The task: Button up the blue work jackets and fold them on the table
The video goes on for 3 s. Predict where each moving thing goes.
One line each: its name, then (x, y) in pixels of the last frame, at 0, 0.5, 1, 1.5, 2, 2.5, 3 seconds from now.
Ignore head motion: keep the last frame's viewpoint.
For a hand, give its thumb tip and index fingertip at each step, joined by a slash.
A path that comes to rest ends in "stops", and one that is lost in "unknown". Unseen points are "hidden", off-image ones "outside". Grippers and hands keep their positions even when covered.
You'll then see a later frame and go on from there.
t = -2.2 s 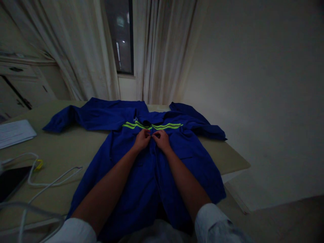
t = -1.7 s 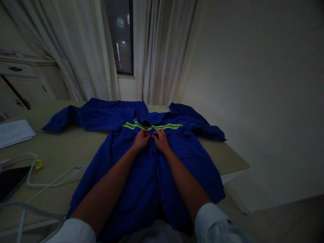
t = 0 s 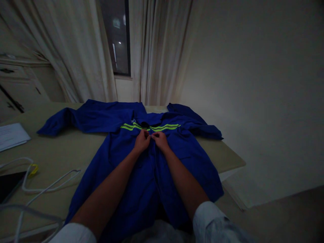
blue work jacket with yellow stripes: (149, 163) (148, 161) (147, 161) (148, 160) (150, 158) (150, 156) (152, 152)
left hand: (150, 136)/(148, 133) (149, 137)/(149, 136) (148, 137)/(148, 135) (153, 136)/(153, 133) (151, 127)/(149, 130) (144, 135)/(149, 132) (150, 128)/(151, 126)
right hand: (152, 136)/(152, 135) (152, 136)/(152, 135) (151, 136)/(149, 135) (159, 129)/(157, 129) (160, 207)/(152, 191) (210, 124)/(211, 126) (207, 108)/(209, 104)

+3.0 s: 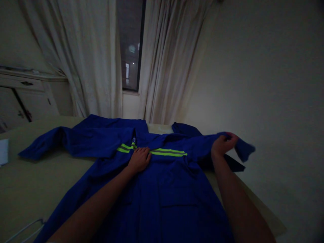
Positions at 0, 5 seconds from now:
blue work jacket with yellow stripes: (149, 189) (142, 230)
left hand: (151, 154)/(151, 150) (71, 205)/(76, 192)
right hand: (220, 136)/(222, 131) (237, 240)/(220, 217)

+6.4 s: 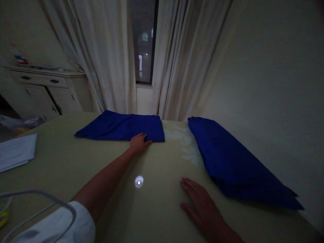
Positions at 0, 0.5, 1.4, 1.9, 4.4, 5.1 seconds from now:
blue work jacket with yellow stripes: (124, 128) (160, 190) outside outside (161, 210) (163, 197)
left hand: (148, 140)/(147, 134) (163, 180)/(165, 175) (82, 208)/(92, 193) (123, 147)/(123, 142) (147, 148)/(146, 143) (150, 142)/(152, 137)
right hand: (184, 202)/(181, 181) (202, 166)/(202, 161) outside/(235, 216) (201, 152)/(206, 141) (246, 163)/(243, 156) (170, 172)/(167, 159)

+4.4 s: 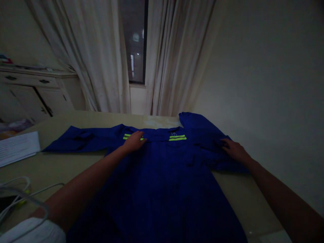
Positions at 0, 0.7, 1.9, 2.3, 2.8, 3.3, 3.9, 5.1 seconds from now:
blue work jacket with yellow stripes: (157, 179) (158, 172) (155, 176) (158, 178) (158, 183) (158, 180) (156, 180) (151, 179)
left hand: (144, 138)/(142, 135) (146, 133)/(147, 129) (147, 140)/(151, 138) (160, 147)/(162, 140) (160, 148)/(162, 142) (158, 167)/(157, 169) (154, 235)/(163, 201) (97, 137)/(90, 135)
right hand: (222, 144)/(221, 139) (164, 153)/(161, 144) (160, 162)/(154, 154) (160, 163)/(155, 159) (161, 170)/(158, 170) (157, 167)/(159, 164) (156, 149)/(158, 150) (154, 154)/(155, 145)

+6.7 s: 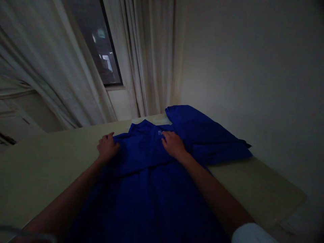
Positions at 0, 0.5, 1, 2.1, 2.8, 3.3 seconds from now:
blue work jacket with yellow stripes: (149, 186) (153, 176) (149, 180) (153, 185) (149, 199) (148, 195)
left hand: (118, 141)/(113, 133) (139, 125)/(134, 124) unknown
right hand: (166, 139)/(164, 135) (154, 152)/(154, 145) (163, 135)/(163, 134) (229, 125)/(240, 119) (141, 164)/(137, 154) (175, 140)/(177, 129)

